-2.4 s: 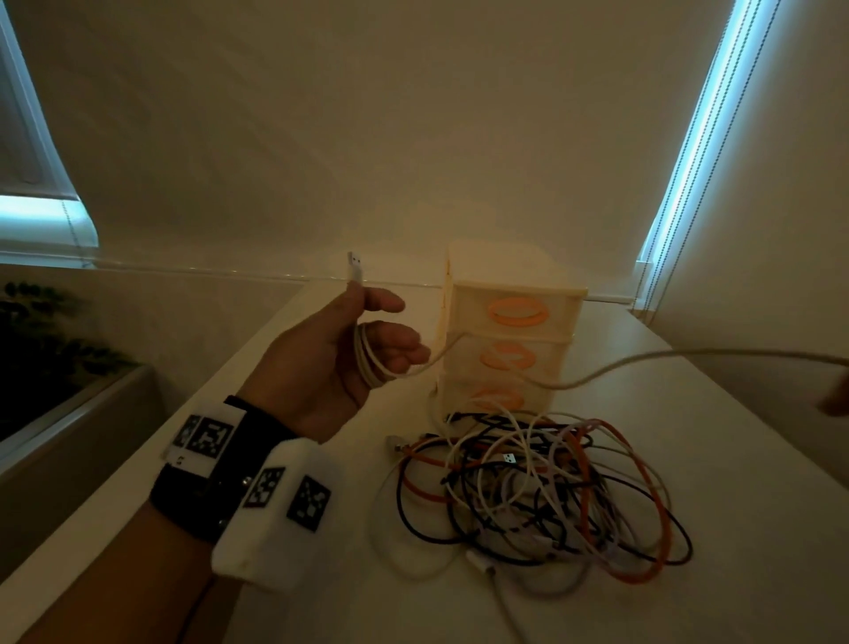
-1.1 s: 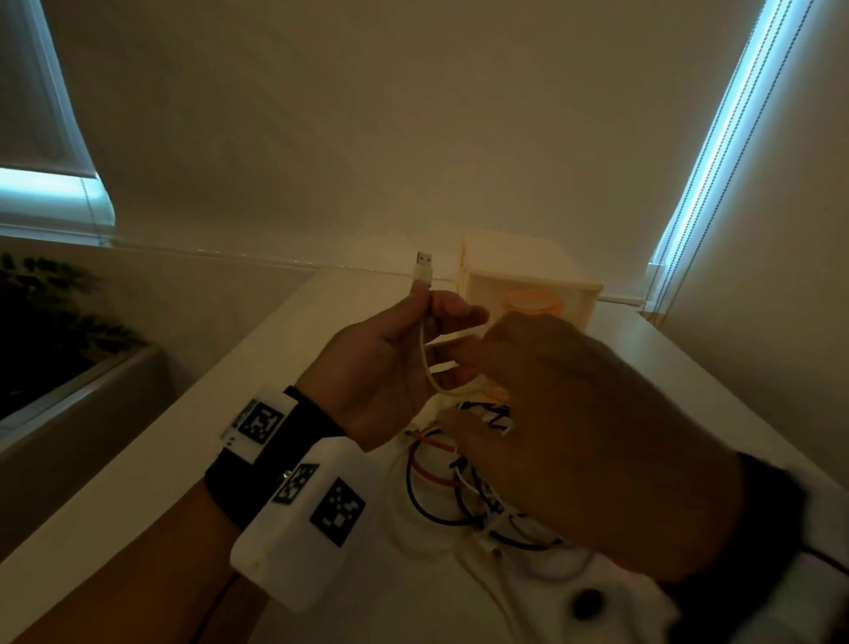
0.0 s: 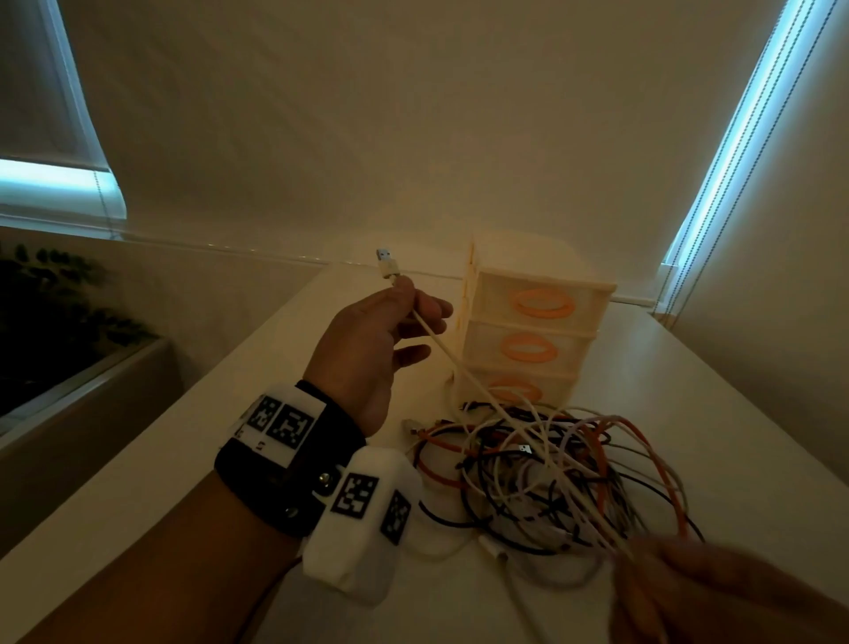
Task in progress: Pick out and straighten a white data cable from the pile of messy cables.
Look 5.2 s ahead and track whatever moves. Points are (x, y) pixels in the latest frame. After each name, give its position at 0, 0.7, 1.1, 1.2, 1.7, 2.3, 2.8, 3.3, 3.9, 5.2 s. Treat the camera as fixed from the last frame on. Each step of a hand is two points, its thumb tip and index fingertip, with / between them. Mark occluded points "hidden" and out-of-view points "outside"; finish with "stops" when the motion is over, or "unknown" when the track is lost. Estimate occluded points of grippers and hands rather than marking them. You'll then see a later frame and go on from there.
white USB data cable: hidden hidden hidden hidden hidden (458, 424) (436, 405) hidden hidden hidden

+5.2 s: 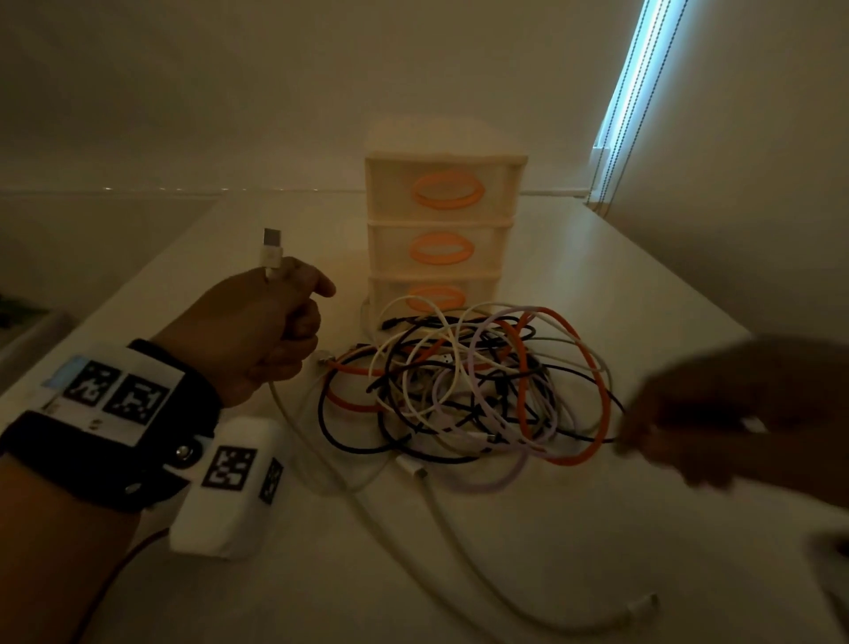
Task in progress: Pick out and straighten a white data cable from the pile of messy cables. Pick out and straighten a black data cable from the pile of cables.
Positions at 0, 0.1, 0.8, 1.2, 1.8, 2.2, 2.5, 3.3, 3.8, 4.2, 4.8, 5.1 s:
white USB data cable: hidden hidden (321, 469) (326, 463) (331, 475) (338, 483) (342, 491) (310, 375) (306, 374) (309, 365) (326, 377) (318, 361)
black USB data cable: (444, 392) (444, 392) (444, 392) (444, 392) (444, 392) (441, 392) (446, 394) (359, 346) (400, 246) (371, 307) (377, 299) (358, 308)
tangled pile of cables: (467, 388) (467, 388) (449, 396) (454, 391) (425, 370) (425, 370) (427, 374) (410, 352) stops

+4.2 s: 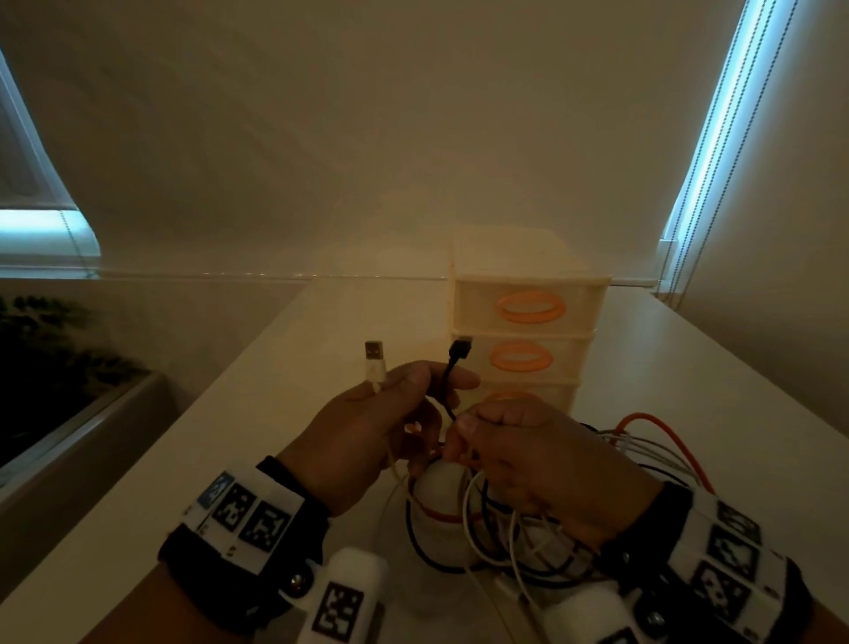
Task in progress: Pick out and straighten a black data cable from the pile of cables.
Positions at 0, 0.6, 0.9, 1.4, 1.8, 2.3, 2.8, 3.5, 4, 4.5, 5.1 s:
white USB data cable: (401, 481) (413, 492) (409, 476) (402, 457) (418, 500) (416, 465) (397, 461) (412, 479) (412, 474) (351, 453) (365, 460)
black USB data cable: (451, 412) (456, 403) (437, 412) (422, 399) (447, 471) (435, 415) (419, 412) (451, 430) (440, 408) (376, 372) (385, 404)
left hand: (422, 367)/(465, 384) (419, 375)/(463, 389) (425, 375)/(454, 411) (347, 328)/(341, 340) (470, 409)/(461, 444) (399, 348)/(402, 369) (350, 334)/(342, 341) (434, 375)/(434, 405) (394, 350)/(393, 367) (297, 308)/(280, 312) (355, 322)/(340, 329)
right hand: (461, 418)/(449, 463) (467, 405)/(453, 447) (445, 429)/(437, 477) (498, 409)/(490, 438) (509, 370)/(507, 392) (472, 439)/(479, 466) (507, 442)/(512, 478) (506, 351)/(494, 375) (468, 422)/(471, 445) (514, 401)/(516, 424) (506, 391)/(504, 419)

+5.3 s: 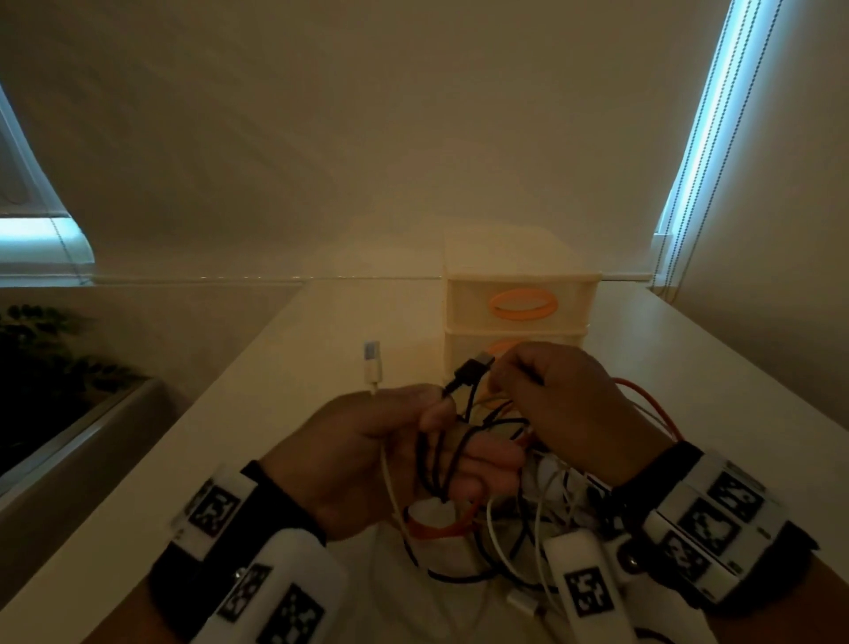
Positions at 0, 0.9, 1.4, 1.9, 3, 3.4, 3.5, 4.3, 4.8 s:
white USB data cable: (393, 498) (437, 454) (395, 452) (411, 550) (397, 447) (383, 455) (417, 457) (419, 504) (436, 497)
black USB data cable: (444, 458) (432, 397) (386, 365) (460, 452) (379, 357) (381, 364) (416, 381) (442, 438) (432, 398)
tangled pile of cables: (531, 505) (531, 505) (531, 505) (531, 505) (504, 498) (522, 489) stops
left hand: (444, 390)/(434, 425) (392, 322)/(390, 336) (331, 292)/(320, 291) (471, 405)/(450, 429) (333, 304)/(318, 306) (335, 300)/(325, 302) (385, 305)/(382, 319) (464, 388)/(458, 423) (425, 354)/(436, 382)
right hand: (498, 360)/(492, 387) (492, 425)/(486, 441) (493, 418)/(485, 447) (516, 377)/(505, 404) (521, 461)/(504, 410) (551, 419)/(528, 361) (557, 369)/(538, 320) (488, 382)/(486, 404) (469, 415)/(457, 405)

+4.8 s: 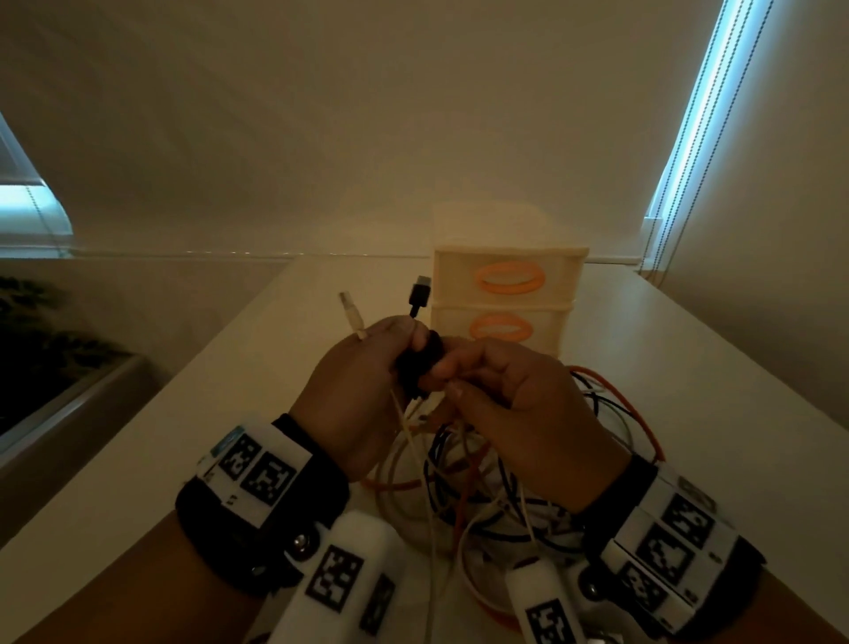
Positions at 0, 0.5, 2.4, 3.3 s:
white USB data cable: (419, 465) (415, 448) (358, 421) (405, 433)
black USB data cable: (417, 368) (420, 378) (392, 325) (408, 356)
tangled pile of cables: (504, 491) (507, 480) (483, 457) (483, 457)
left hand: (411, 325)/(421, 352) (389, 320)/(384, 323) (331, 249)/(325, 260) (392, 304)/(403, 330)
right hand: (454, 385)/(441, 375) (454, 439)/(446, 397) (433, 409)/(429, 339) (452, 375)/(438, 372)

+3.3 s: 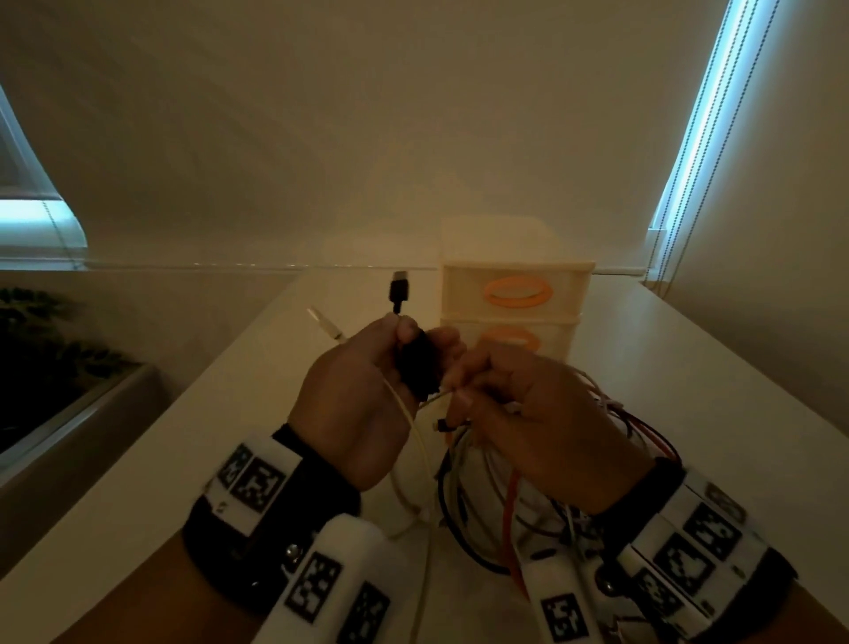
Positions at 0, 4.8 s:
white USB data cable: (418, 445) (321, 437)
black USB data cable: (421, 369) (401, 430)
left hand: (405, 318)/(416, 344) (268, 280)/(268, 283)

